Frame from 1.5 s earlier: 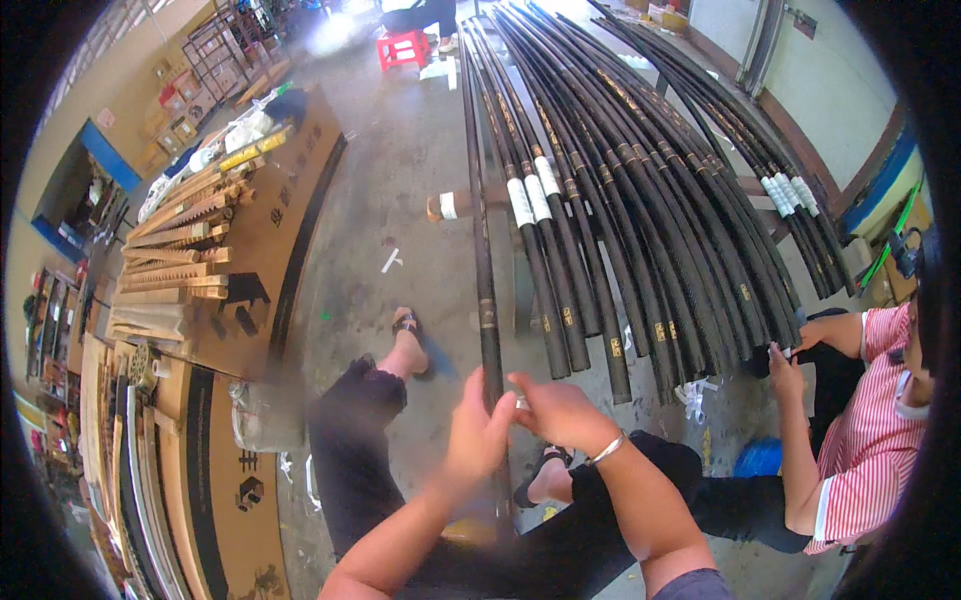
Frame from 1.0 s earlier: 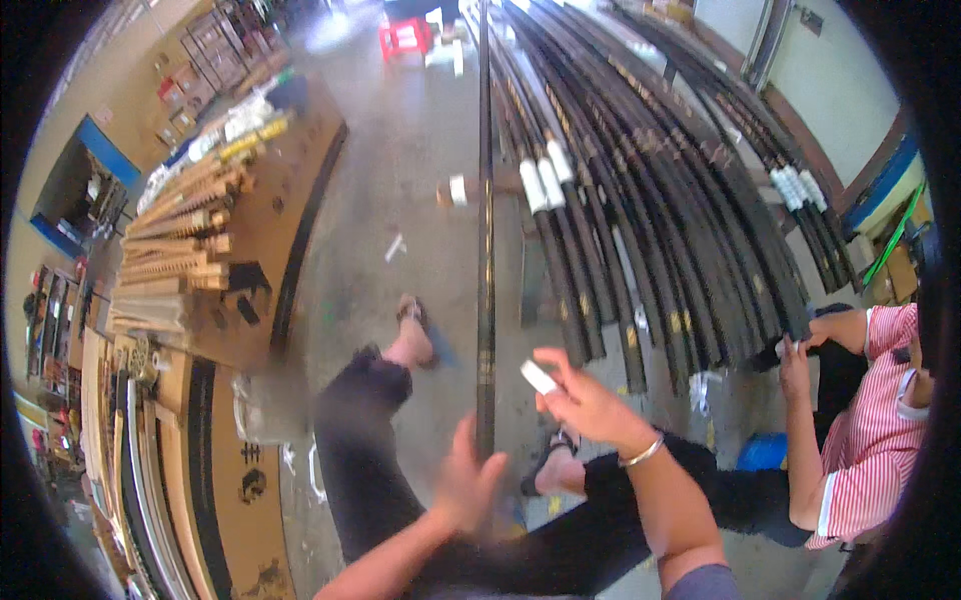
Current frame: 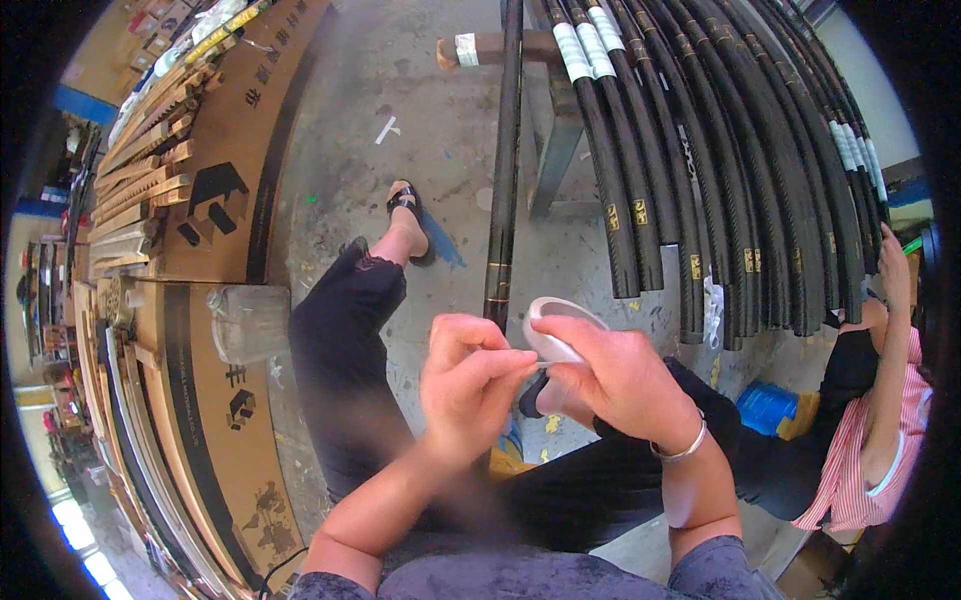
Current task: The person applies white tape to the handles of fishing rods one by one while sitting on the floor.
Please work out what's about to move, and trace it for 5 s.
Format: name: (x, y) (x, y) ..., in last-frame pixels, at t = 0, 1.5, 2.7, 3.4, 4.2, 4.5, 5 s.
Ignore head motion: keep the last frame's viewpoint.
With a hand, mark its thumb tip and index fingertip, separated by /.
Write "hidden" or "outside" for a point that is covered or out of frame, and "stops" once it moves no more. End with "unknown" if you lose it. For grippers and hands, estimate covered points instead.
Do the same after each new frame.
roll of white tape: (565, 331) (533, 329) (532, 330) (533, 330) (536, 326) stops
left hand: (533, 367)/(530, 359) (512, 369)/(503, 319) (510, 371)/(499, 318) (509, 370)/(498, 316) (502, 366)/(488, 314) (499, 366)/(486, 312) (503, 368)/(484, 307)
right hand: (553, 375)/(545, 328) (517, 323)/(519, 330) (515, 322)/(520, 334) (515, 322)/(519, 333) (513, 321)/(518, 327) stops

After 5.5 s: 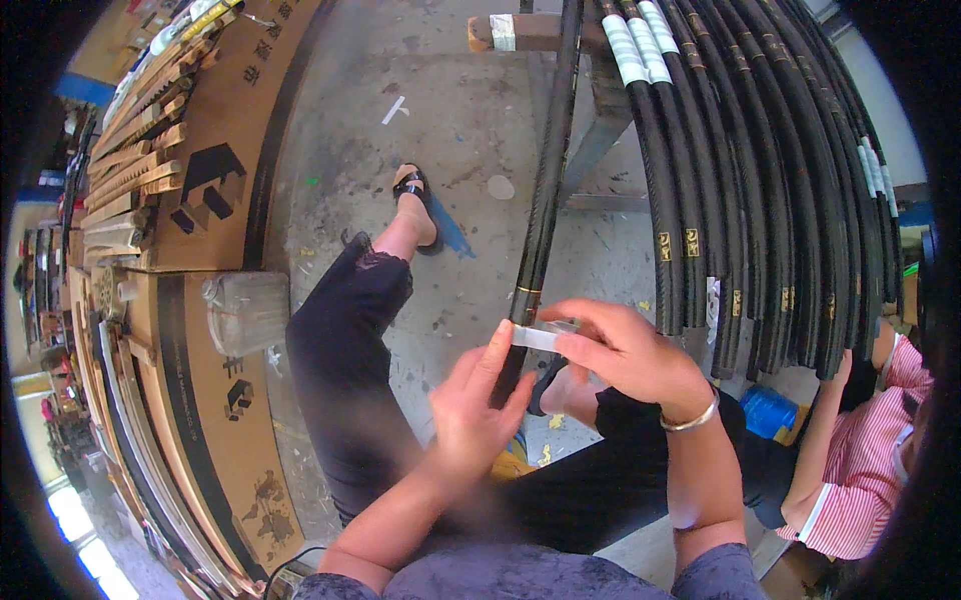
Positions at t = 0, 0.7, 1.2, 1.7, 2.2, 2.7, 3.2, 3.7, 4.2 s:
roll of white tape: (571, 339) (598, 351) (593, 351) (590, 351) (602, 363) (598, 359) stops
left hand: (526, 378)/(506, 319) (516, 375)/(493, 317) (512, 379)/(494, 328) (508, 381)/(487, 336) (514, 383)/(488, 346) (507, 381)/(490, 350) (500, 379)/(491, 349) (498, 376)/(490, 351) (523, 384)/(502, 356)
right hand: (557, 343)/(546, 329) (577, 355)/(570, 326) (570, 354)/(562, 328) (567, 356)/(560, 327) (578, 372)/(568, 338) (575, 368)/(566, 337) (570, 367)/(564, 336) stops

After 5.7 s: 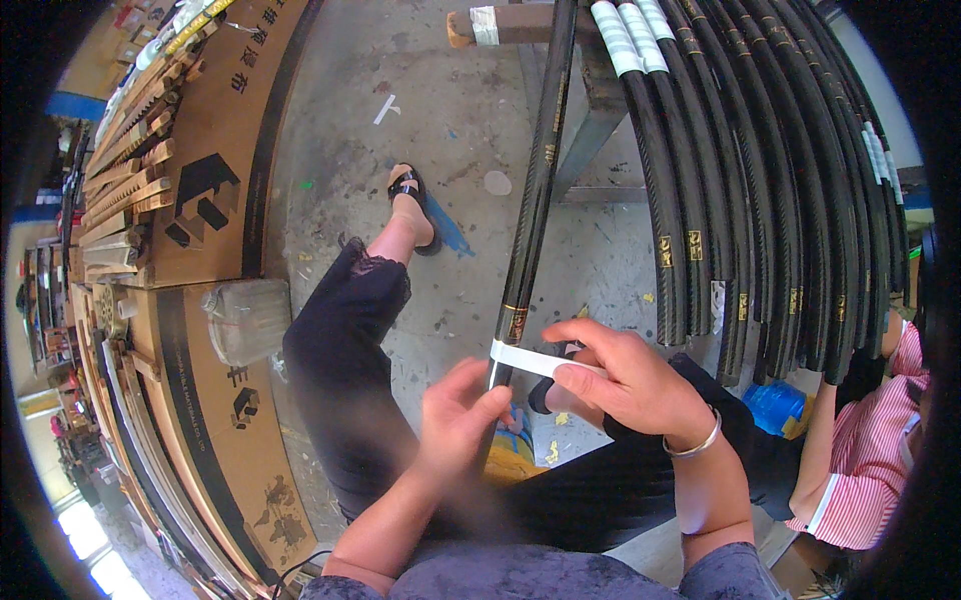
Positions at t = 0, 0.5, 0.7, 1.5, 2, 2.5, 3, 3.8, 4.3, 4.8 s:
roll of white tape: (586, 366) (582, 366) (582, 366) (587, 373) (589, 383) (589, 378) (592, 379) (588, 374) (582, 369) (562, 361)
right hand: (559, 375)/(556, 342) (555, 374)/(554, 343) (554, 375)/(554, 344) (557, 382)/(554, 347) (566, 387)/(554, 347) (565, 380)/(552, 343) (568, 382)/(555, 342) (562, 378)/(554, 345) (554, 377)/(552, 351) (532, 364)/(544, 352)

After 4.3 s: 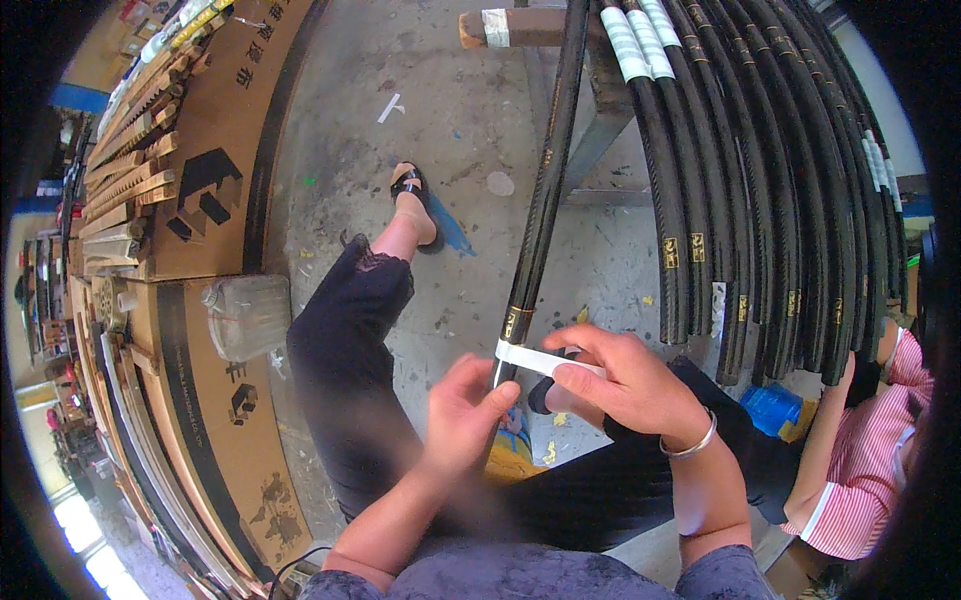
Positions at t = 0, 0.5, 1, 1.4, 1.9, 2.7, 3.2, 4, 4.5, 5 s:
black fishing rod with gold lettering: (538, 225) (536, 223) (540, 225) (541, 221) (553, 169) (534, 228) (542, 233) (545, 237) (540, 241) (539, 245)
roll of white tape: (584, 367) (564, 360) (556, 357) (543, 362) (522, 342) (507, 336) (505, 338) (510, 347) stops
left hand: (517, 384)/(509, 380) (512, 382)/(513, 371) (500, 381)/(509, 369) (491, 373)/(506, 360) (513, 416)/(499, 394) (511, 406)/(511, 391) (514, 404)/(514, 386) (527, 407)/(523, 382) (530, 406)/(527, 379) (531, 401)/(522, 370)
right hand: (557, 375)/(555, 350) (535, 362)/(546, 351) (526, 354)/(536, 349) (512, 345)/(512, 351) (507, 340)/(498, 331) (514, 331)/(503, 327) (515, 335)/(501, 327) (524, 345)/(511, 332) (524, 355)/(510, 336) (521, 362)/(509, 340)

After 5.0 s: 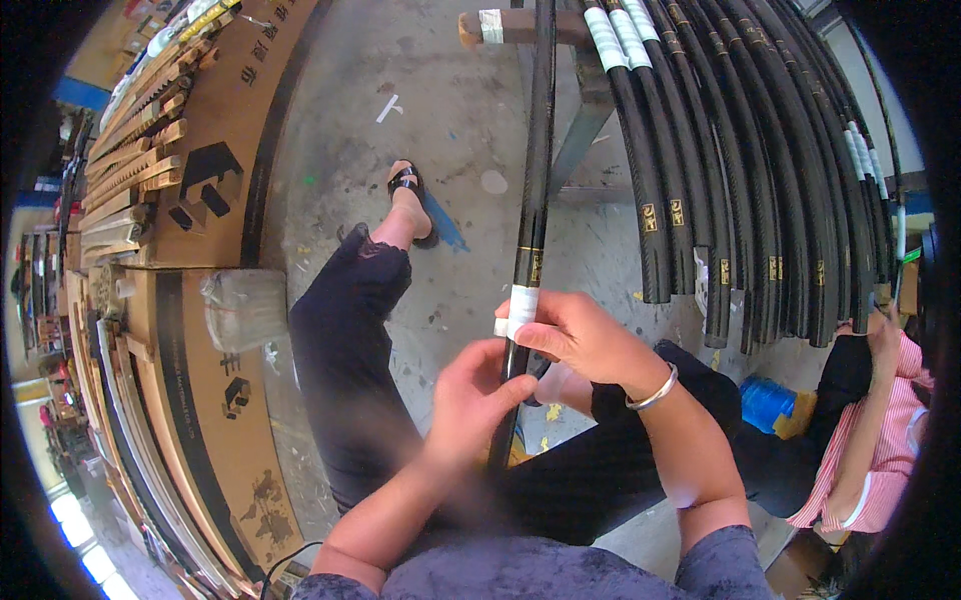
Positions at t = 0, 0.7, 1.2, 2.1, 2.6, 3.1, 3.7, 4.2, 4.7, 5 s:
black fishing rod with gold lettering: (533, 225) (529, 229) (533, 228) (531, 234) (528, 238) (520, 243) (531, 247) (522, 243) (533, 252) (488, 223)
roll of white tape: (505, 327) hidden hidden hidden hidden (536, 349) (537, 349) (537, 349) (538, 336) (532, 328)
left hand: (526, 375)/(517, 346) (525, 374)/(510, 327) (520, 375)/(515, 333) (521, 378)/(513, 335) (526, 380)/(518, 334) (521, 381)/(500, 333) (503, 373)/(505, 340) (536, 364)/(517, 331) (525, 360)/(514, 333) (470, 374)/(505, 327)
right hand: (517, 336)/(505, 318) (512, 341)/(508, 328) (513, 345)/(509, 332) (519, 349)/(513, 330) (514, 352)/(512, 334) (516, 359)/(522, 337) (519, 360)/(529, 347) (522, 347)/(517, 329) (538, 351)/(525, 312) (534, 333)/(532, 294)

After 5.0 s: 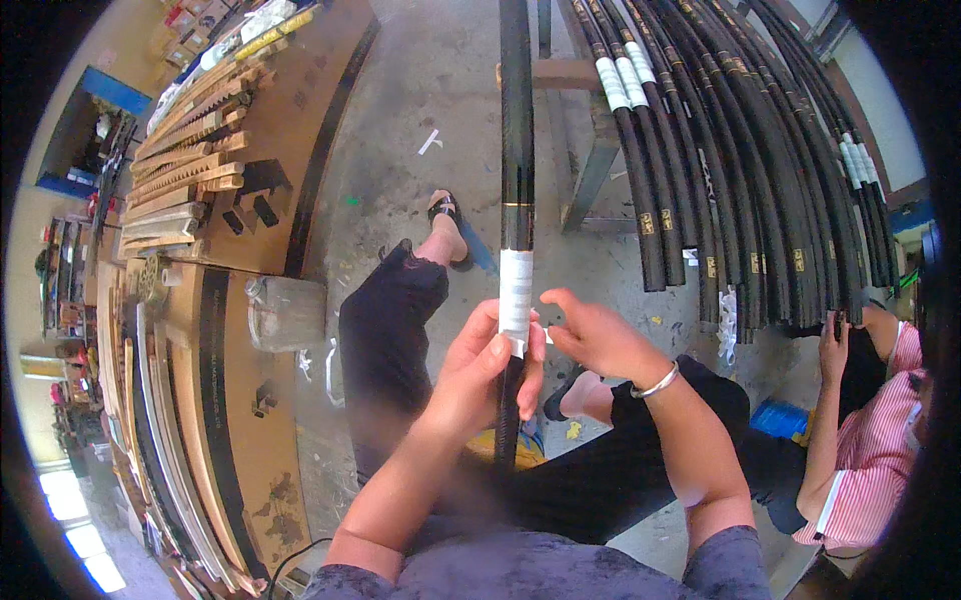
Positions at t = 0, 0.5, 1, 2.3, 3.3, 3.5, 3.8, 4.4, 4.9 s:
black fishing rod with gold lettering: (517, 217) (534, 159) (566, 56) (651, 59) stops
roll of white tape: (553, 330) (572, 328) (601, 360) (646, 383) (697, 360) (716, 321) (710, 318) (722, 327) (710, 319)
black fishing rod with gold lettering: (688, 150) (688, 150) (688, 150) (688, 150) (687, 66) (688, 68) (679, 71) (638, 82) (630, 81)
left hand: (501, 335)/(529, 309) (526, 283)/(541, 276) (576, 124)/(576, 113) (625, 205)/(580, 178) (671, 218)/(638, 151) (677, 214)/(643, 149) (647, 180)/(598, 142) (672, 125)/(650, 121) (666, 142)/(639, 131)
right hand: (554, 333)/(553, 301) (571, 335)/(571, 301) (599, 371)/(602, 330) (675, 366)/(651, 347) (702, 318)/(701, 298) (695, 317)/(696, 295) (681, 323)/(689, 298) (685, 330)/(707, 299) (678, 321)/(700, 290)

